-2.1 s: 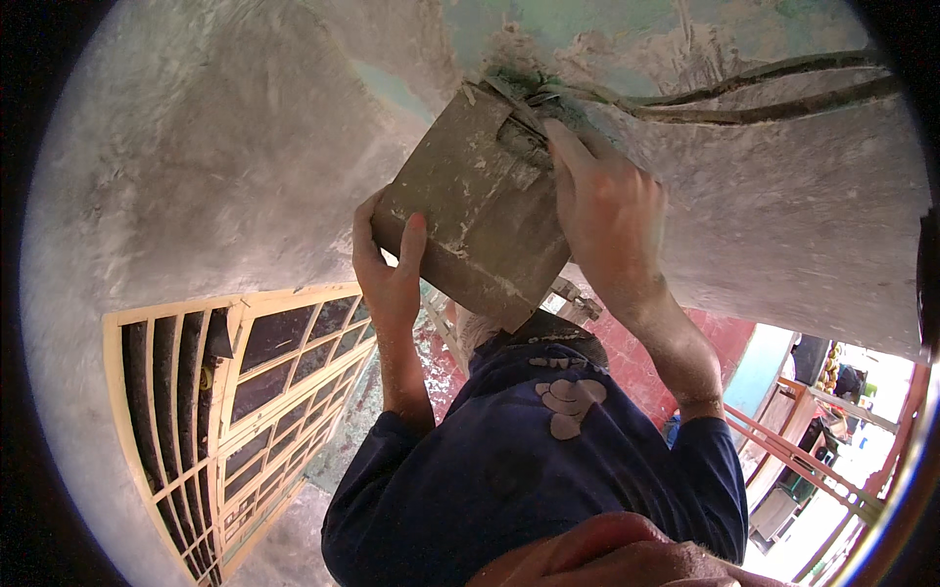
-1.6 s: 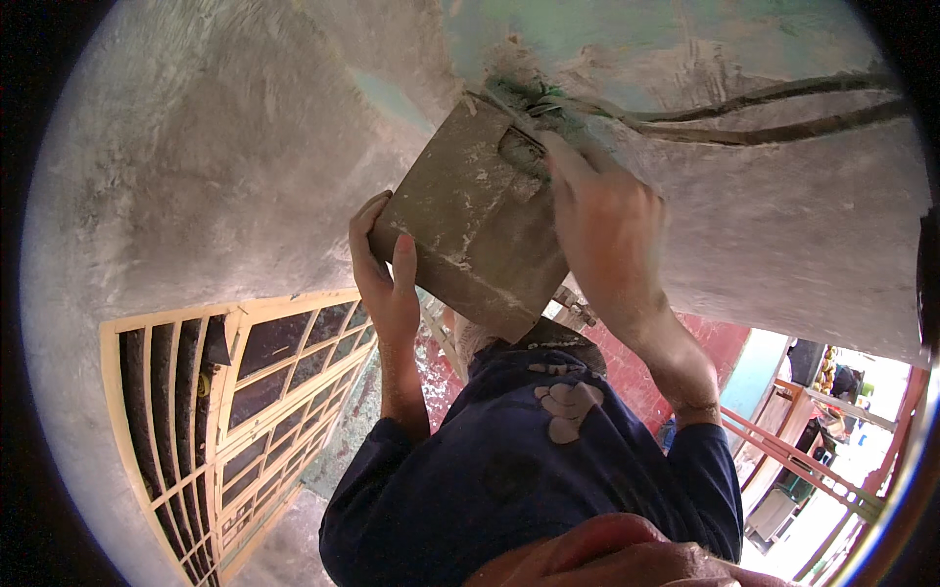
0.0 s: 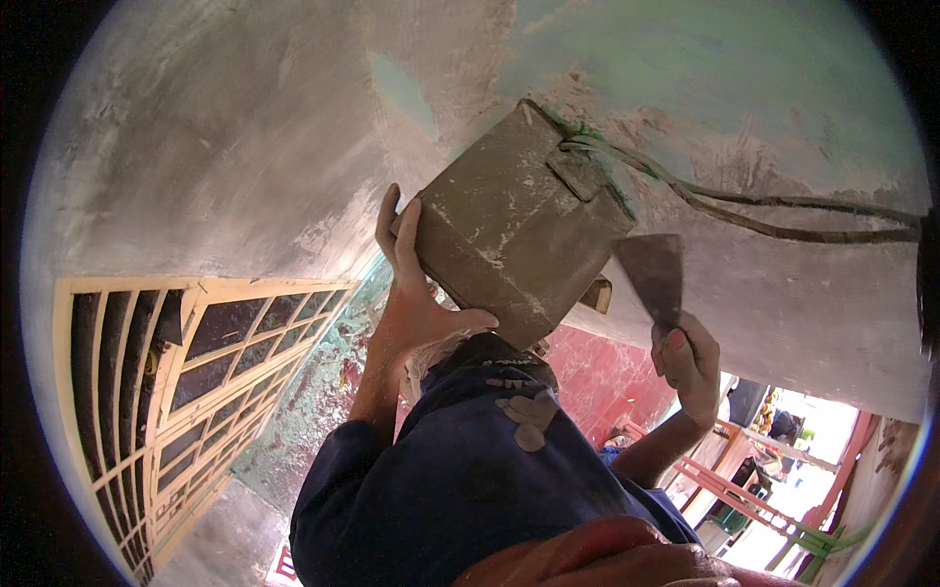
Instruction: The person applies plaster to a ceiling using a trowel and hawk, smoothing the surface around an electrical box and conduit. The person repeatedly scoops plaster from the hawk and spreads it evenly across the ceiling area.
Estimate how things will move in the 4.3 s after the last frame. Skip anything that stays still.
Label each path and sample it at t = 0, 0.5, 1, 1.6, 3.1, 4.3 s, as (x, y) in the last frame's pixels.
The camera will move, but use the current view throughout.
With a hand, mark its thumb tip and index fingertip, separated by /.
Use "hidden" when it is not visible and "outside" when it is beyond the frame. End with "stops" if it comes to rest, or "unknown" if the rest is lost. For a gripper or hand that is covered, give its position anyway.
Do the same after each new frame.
metal putty knife with wooden handle: (658, 291) (685, 284) (692, 227) (713, 214) (700, 216) (683, 231)
left hand: (500, 319)/(412, 193) (636, 419)/(670, 346) (692, 286)/(685, 209) (711, 271)/(707, 195) (694, 270)/(691, 203) (673, 277)/(676, 215)
right hand: (674, 333)/(654, 325) (677, 330)/(660, 291) (618, 301)/(670, 270) (608, 300)/(672, 238) (618, 294)/(669, 247) (625, 297)/(638, 255)

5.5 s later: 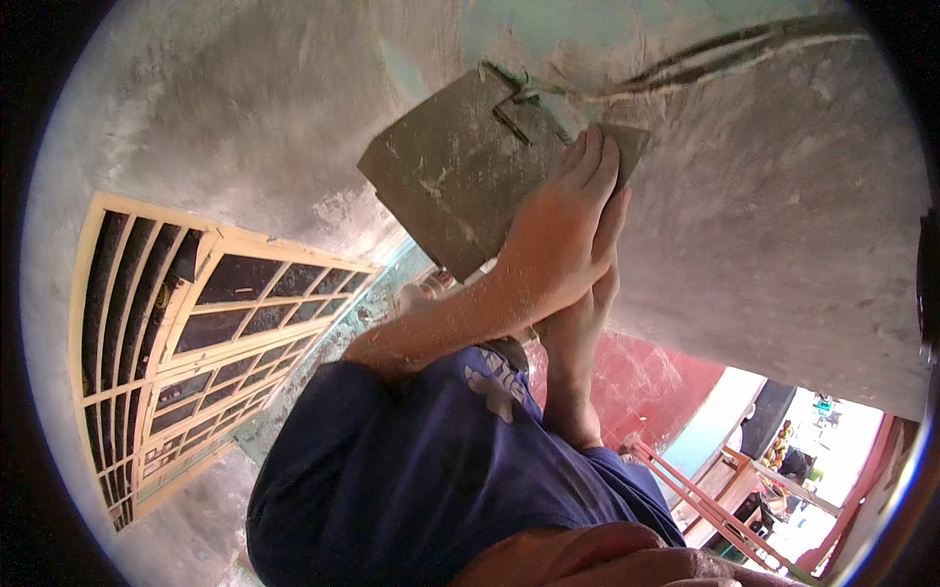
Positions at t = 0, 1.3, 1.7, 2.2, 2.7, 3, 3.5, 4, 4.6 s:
metal putty knife with wooden handle: (626, 158) (628, 149) (616, 136) (597, 129) (614, 143) (618, 138) (607, 117) (618, 125) (667, 248)
left hand: (621, 201)/(609, 136) (621, 191)/(607, 130) (614, 179)/(603, 118) (601, 163)/(585, 105) (607, 188)/(604, 126) (611, 182)/(607, 116) (606, 163)/(593, 97) (617, 163)/(598, 107) (618, 322)/(638, 327)
right hand: (568, 236)/(580, 202) (576, 218)/(583, 188) (538, 225)/(572, 181) (552, 199)/(567, 162) (543, 221)/(572, 177) (552, 217)/(579, 174) (552, 213)/(579, 167) (567, 220)/(592, 182) (644, 283)/(634, 288)

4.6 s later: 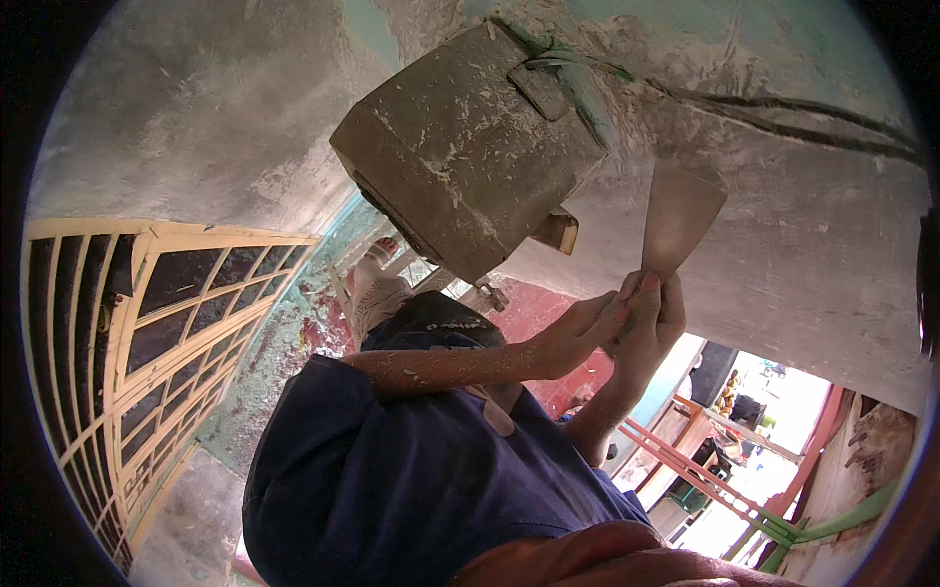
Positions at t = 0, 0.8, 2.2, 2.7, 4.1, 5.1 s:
metal putty knife with wooden handle: (673, 235) (647, 169) (630, 133) (645, 169) (628, 150) (627, 129)
left hand: (623, 308)/(636, 308) (615, 263)/(639, 286) (599, 228)/(625, 277) (604, 247)/(625, 291) (606, 258)/(628, 278) (593, 220)/(609, 281)
right hand: (655, 272)/(640, 274) (629, 190)/(621, 202) (615, 143)/(619, 153) (622, 175)/(623, 191) (618, 168)/(618, 179) (618, 146)/(616, 152)

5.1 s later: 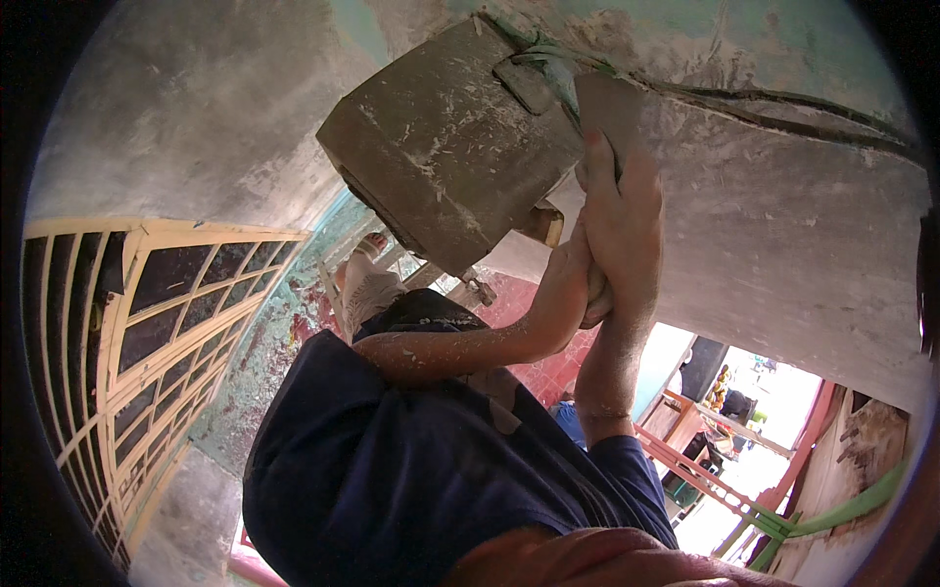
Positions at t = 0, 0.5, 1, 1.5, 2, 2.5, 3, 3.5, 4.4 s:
metal putty knife with wooden handle: (613, 126) (624, 180) (645, 179) (649, 209) (715, 165) (706, 185) (714, 145) (727, 167) (792, 170)
left hand: (578, 216)/(593, 277) (583, 265)/(608, 298) (604, 276)/(615, 308) (594, 274)/(601, 312) (637, 236)/(639, 296) (615, 260)/(622, 244) (611, 220)/(610, 174) (627, 226)/(628, 190) (660, 241)/(669, 257)
right hand: (602, 143)/(601, 149) (603, 192)/(601, 197) (629, 199)/(621, 198) (633, 213)/(616, 215) (692, 173)/(673, 171) (702, 181)/(676, 193) (723, 149)/(699, 146) (739, 170)/(729, 160) (805, 174)/(802, 147)

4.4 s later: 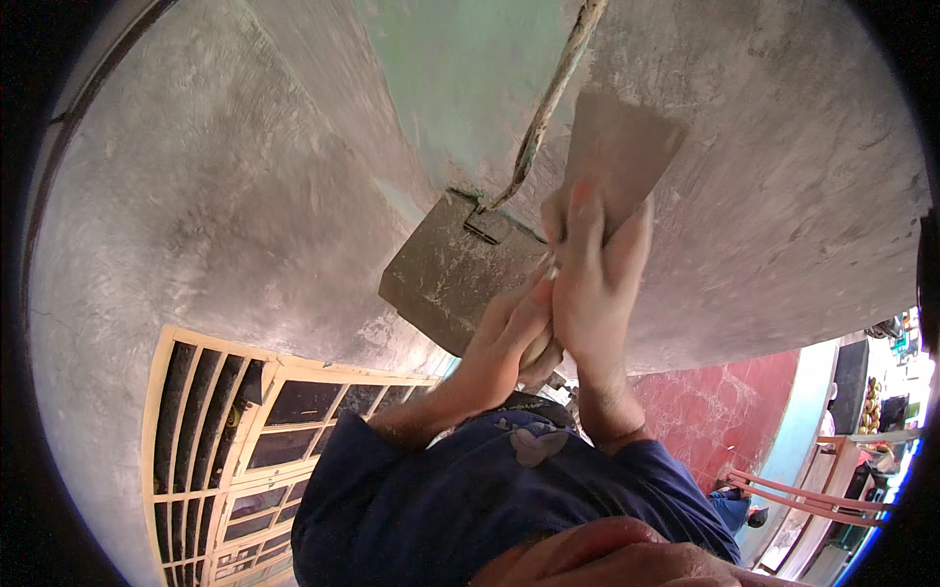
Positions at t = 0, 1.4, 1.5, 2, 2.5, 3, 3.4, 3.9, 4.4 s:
metal putty knife with wooden handle: (609, 176) (604, 165) (601, 158) (606, 212) (665, 371) (647, 326) (654, 299) (665, 286) (673, 282)
left hand: (532, 292)/(572, 300) (538, 296)/(572, 295) (538, 286)/(574, 282) (550, 315)/(573, 296) (615, 409)/(619, 385) (598, 390)/(613, 394) (608, 356)/(616, 383) (617, 341)/(623, 366) (611, 345)/(621, 382)
right hand: (583, 180)/(585, 157) (578, 200)/(581, 183) (577, 185)/(578, 169) (588, 218)/(587, 205) (656, 369)/(673, 354) (662, 314)/(640, 314) (668, 278)/(648, 277) (681, 267)/(665, 268) (694, 264)/(674, 260)

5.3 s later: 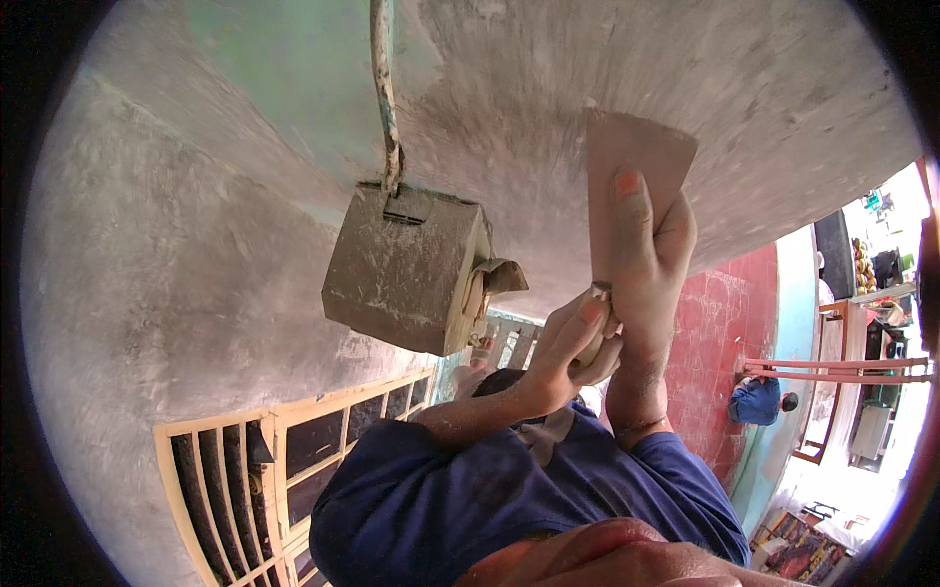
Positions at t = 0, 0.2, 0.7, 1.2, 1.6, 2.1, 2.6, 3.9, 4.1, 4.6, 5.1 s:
metal putty knife with wooden handle: (621, 197) (619, 176) (504, 124) (486, 150) (476, 145) (475, 160) (472, 146) (463, 41) (468, 98) outside outside
left hand: (583, 298)/(609, 329) (577, 286)/(608, 315) (462, 256)/(508, 288) (444, 252)/(494, 288) (446, 260)/(490, 294) (441, 258)/(486, 299) (443, 259)/(493, 291) (457, 180)/(505, 234) (454, 203)/(501, 253) (396, 98)/(485, 165) (379, 47)/(497, 135)
right hand: (632, 173)/(614, 175) (629, 143)/(613, 145) (502, 112)/(499, 115) (469, 113)/(467, 109) (465, 126)/(461, 125) (468, 124)/(467, 121) (466, 110)/(461, 115) outside/(471, 14) (487, 31)/(478, 45) outside outside

